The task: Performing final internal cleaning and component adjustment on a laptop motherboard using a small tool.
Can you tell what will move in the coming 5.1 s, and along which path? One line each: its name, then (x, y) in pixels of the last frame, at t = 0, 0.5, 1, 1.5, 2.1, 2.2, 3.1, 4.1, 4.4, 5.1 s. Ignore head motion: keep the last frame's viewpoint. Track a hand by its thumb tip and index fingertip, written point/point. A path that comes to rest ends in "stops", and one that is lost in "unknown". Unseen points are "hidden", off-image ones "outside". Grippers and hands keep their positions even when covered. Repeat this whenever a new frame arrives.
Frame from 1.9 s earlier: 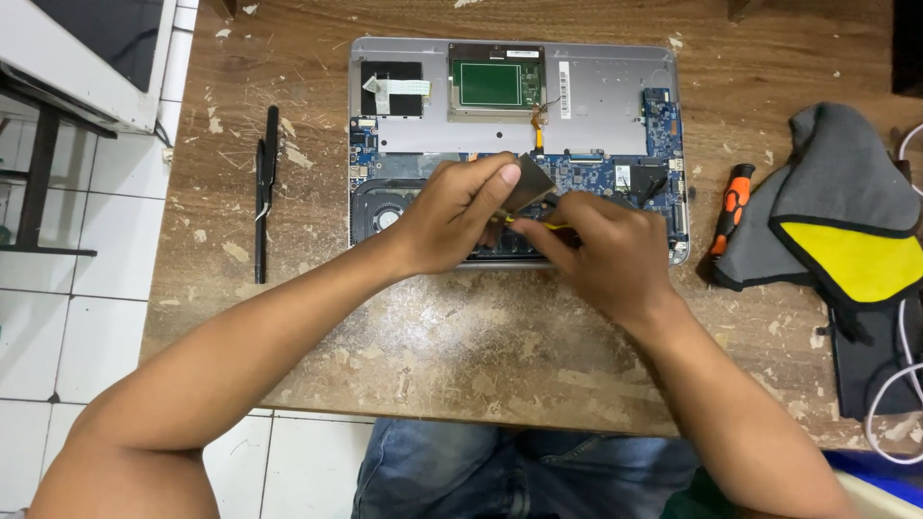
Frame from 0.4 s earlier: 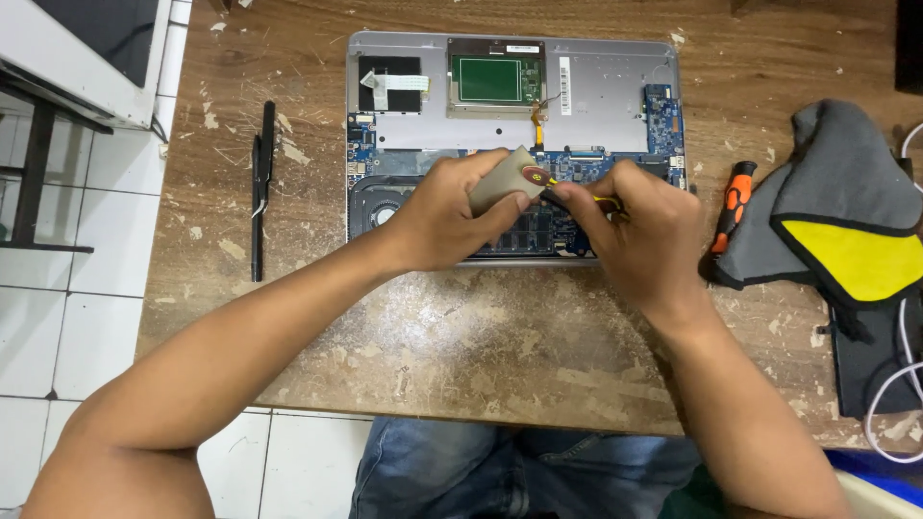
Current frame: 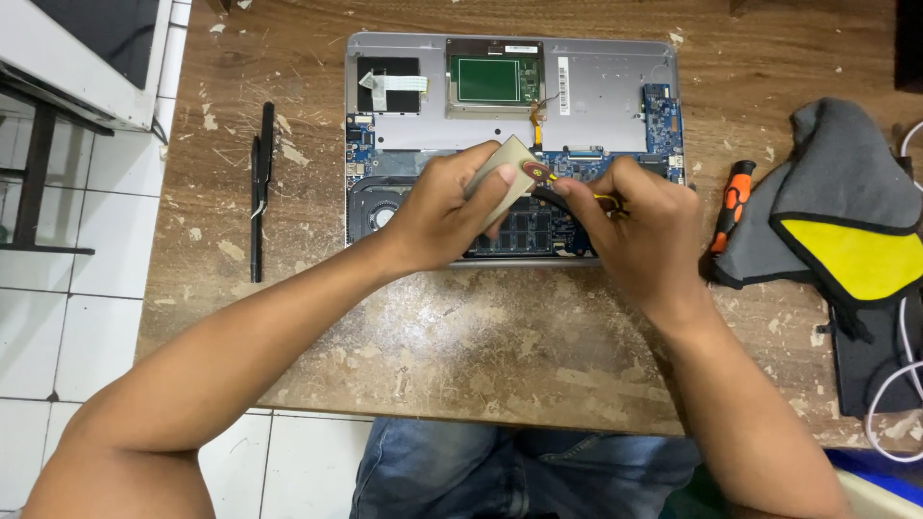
rectangular metal shield plate: (502, 180) (507, 174) (509, 184) (508, 190) (516, 204) (516, 206) (497, 175) (510, 174) (511, 174) (503, 160)
small yellow-handled brush: (573, 187) (543, 213) (576, 183) (575, 186) (570, 191) (570, 192) (570, 189) (532, 225) (527, 233) (542, 217)
left hand: (506, 168)/(514, 205) (497, 155)/(514, 202) (507, 161)/(518, 208) (536, 198)/(522, 223) (544, 214)/(524, 236) (540, 218)/(522, 236) (524, 186)/(514, 202) (491, 157)/(516, 185) (488, 157)/(511, 189) (494, 159)/(510, 167)
right hand: (562, 178)/(600, 211) (530, 211)/(561, 223) (567, 178)/(606, 204) (567, 178)/(603, 206) (561, 183)/(592, 210) (558, 185)/(590, 212) (558, 184)/(593, 212) (523, 224)/(551, 237) (518, 232)/(547, 242) (528, 220)/(565, 226)

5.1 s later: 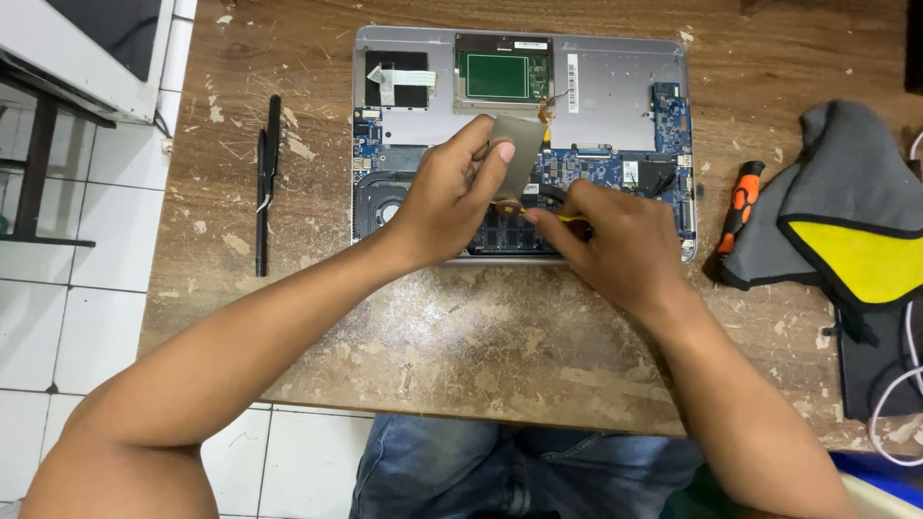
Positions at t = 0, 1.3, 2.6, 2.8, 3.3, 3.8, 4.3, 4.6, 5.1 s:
rectangular metal shield plate: (512, 157) (514, 183) (511, 172) (510, 168) (507, 162) (504, 162) (507, 167) (508, 168) (504, 154)
small yellow-handled brush: (549, 215) (574, 190) (591, 178) (580, 183) (572, 190) (563, 198) (590, 178) (591, 177) (567, 195)
left hand: (502, 155)/(519, 164) (523, 185)/(544, 159) (501, 172)/(524, 147) (498, 168)/(521, 143) (506, 159)/(521, 144) (506, 165)/(518, 150) (510, 167)/(525, 146) (511, 168)/(522, 146) (501, 150)/(511, 132)
right hand: (535, 217)/(572, 224) (562, 181)/(596, 212) (576, 175)/(619, 196) (564, 179)/(604, 205) (557, 191)/(603, 208) (548, 199)/(589, 214) (574, 174)/(621, 195) (574, 174)/(619, 193) (551, 194)/(600, 212)

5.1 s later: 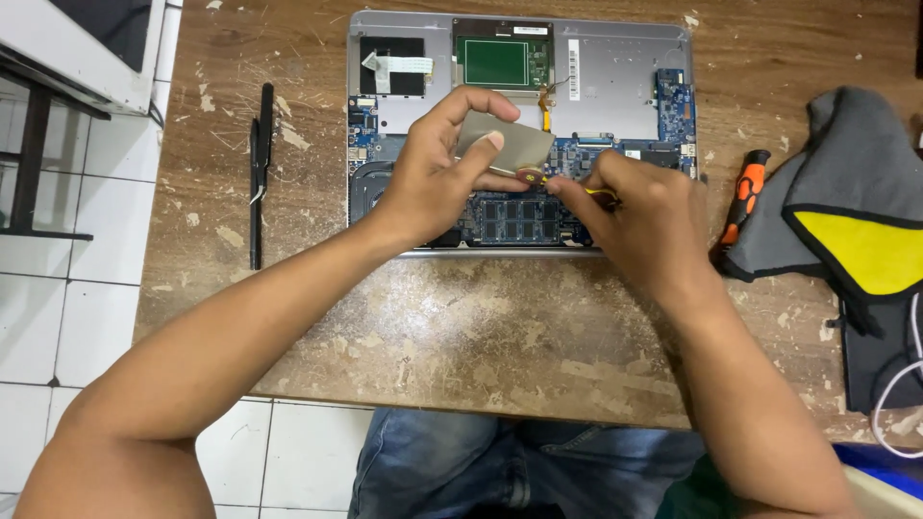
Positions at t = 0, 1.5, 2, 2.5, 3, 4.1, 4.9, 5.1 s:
rectangular metal shield plate: (505, 144) (523, 187) (502, 150) (507, 146) (510, 161) (526, 188) (509, 137) (509, 140)
small yellow-handled brush: (570, 186) (574, 183) (587, 175) (558, 199) (574, 183) (601, 171) (586, 181) (565, 193)
left hand: (502, 139)/(512, 121) (532, 185)/(551, 135) (507, 142)/(512, 105) (512, 140)/(528, 124) (527, 173)/(533, 158) (532, 193)/(553, 152) (510, 151)/(506, 93) (512, 153)/(508, 98)
right hand: (553, 186)/(603, 204) (555, 184)/(598, 202) (571, 171)/(617, 197) (540, 202)/(586, 212) (556, 184)/(602, 197) (583, 168)/(623, 188) (569, 181)/(611, 204) (548, 192)/(599, 214)

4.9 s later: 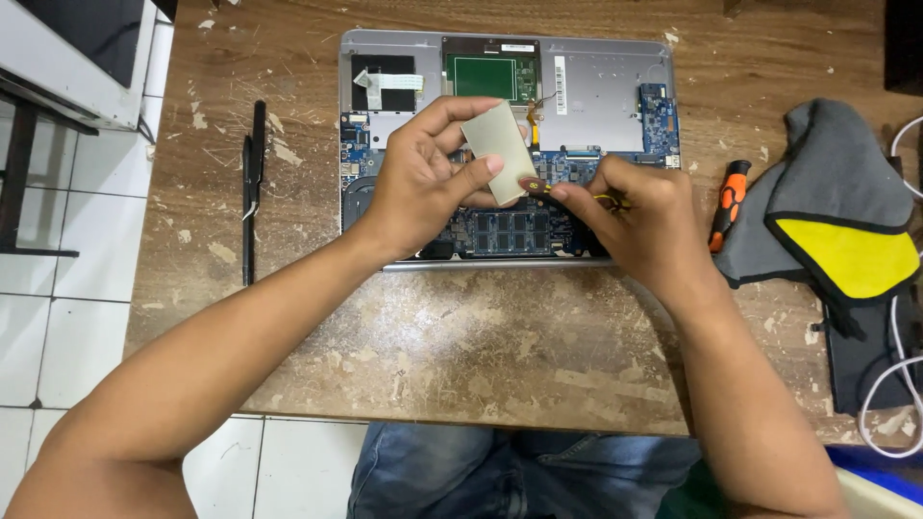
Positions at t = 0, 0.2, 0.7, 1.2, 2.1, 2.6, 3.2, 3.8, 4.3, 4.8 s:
rectangular metal shield plate: (499, 151) (499, 154) (504, 163) (505, 165) (506, 201) (511, 216) (501, 193) (510, 183) (510, 168) (516, 159)
small yellow-handled brush: (574, 193) (554, 204) (533, 234) (565, 194) (578, 190) (571, 196) (577, 188) (536, 228) (572, 190) (556, 205)
left hand: (500, 165)/(494, 109) (502, 167)/(496, 114) (504, 166)/(508, 111) (503, 169)/(515, 112) (501, 201)/(539, 202) (505, 226)/(533, 230) (502, 176)/(516, 211) (496, 165)/(511, 205) (495, 167)/(514, 184) (504, 165)/(525, 150)
right hand: (558, 193)/(599, 215) (537, 204)/(588, 225) (520, 232)/(549, 232) (550, 193)/(588, 209) (562, 184)/(604, 204) (554, 189)/(593, 213) (559, 183)/(603, 215) (524, 227)/(560, 244) (554, 189)/(595, 208) (540, 201)/(579, 221)

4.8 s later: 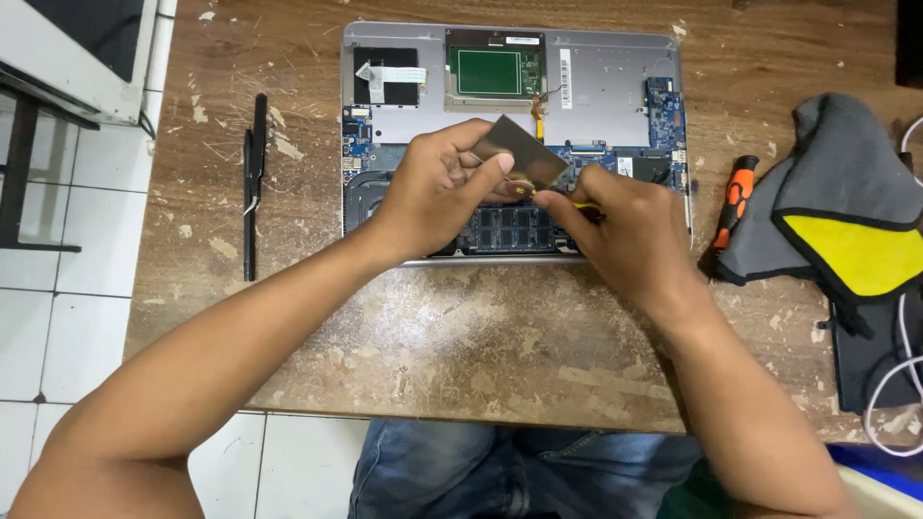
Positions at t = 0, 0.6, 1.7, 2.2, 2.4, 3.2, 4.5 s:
rectangular metal shield plate: (519, 153) (513, 156) (508, 156) (504, 158) (504, 168) (507, 176) (525, 174)
small yellow-handled brush: (560, 200) (555, 207) (587, 177) (568, 189) (576, 184) (579, 180) (553, 203)
left hand: (508, 159)/(529, 144) (502, 151)/(519, 146) (500, 158)/(519, 136) (495, 168)/(498, 134) (504, 176)/(518, 150) (503, 179)/(541, 148) (514, 164)/(513, 152)
right hand: (543, 196)/(583, 216) (543, 205)/(580, 221) (567, 174)/(611, 198) (554, 192)/(601, 212) (559, 186)/(605, 201) (562, 178)/(611, 194) (539, 203)/(578, 219)

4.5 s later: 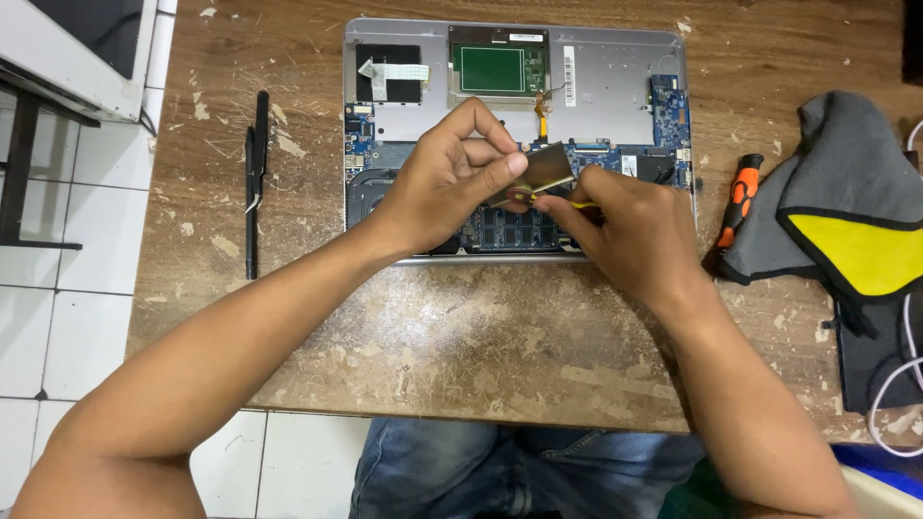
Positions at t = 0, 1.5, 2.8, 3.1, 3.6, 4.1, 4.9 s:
small yellow-handled brush: (558, 202) (587, 177) (596, 174) (561, 200) (586, 180) (556, 201) (585, 180)
left hand: (520, 163)/(519, 151) (512, 154)/(530, 133) (505, 149)/(518, 128) (509, 151)/(524, 133) (520, 160)/(537, 136) (511, 155)/(529, 133) (513, 171)/(528, 138)
right hand: (545, 202)/(584, 218) (571, 173)/(611, 201) (577, 167)/(623, 190) (542, 194)/(584, 215) (568, 179)/(617, 196) (539, 201)/(580, 214) (572, 176)/(617, 195)

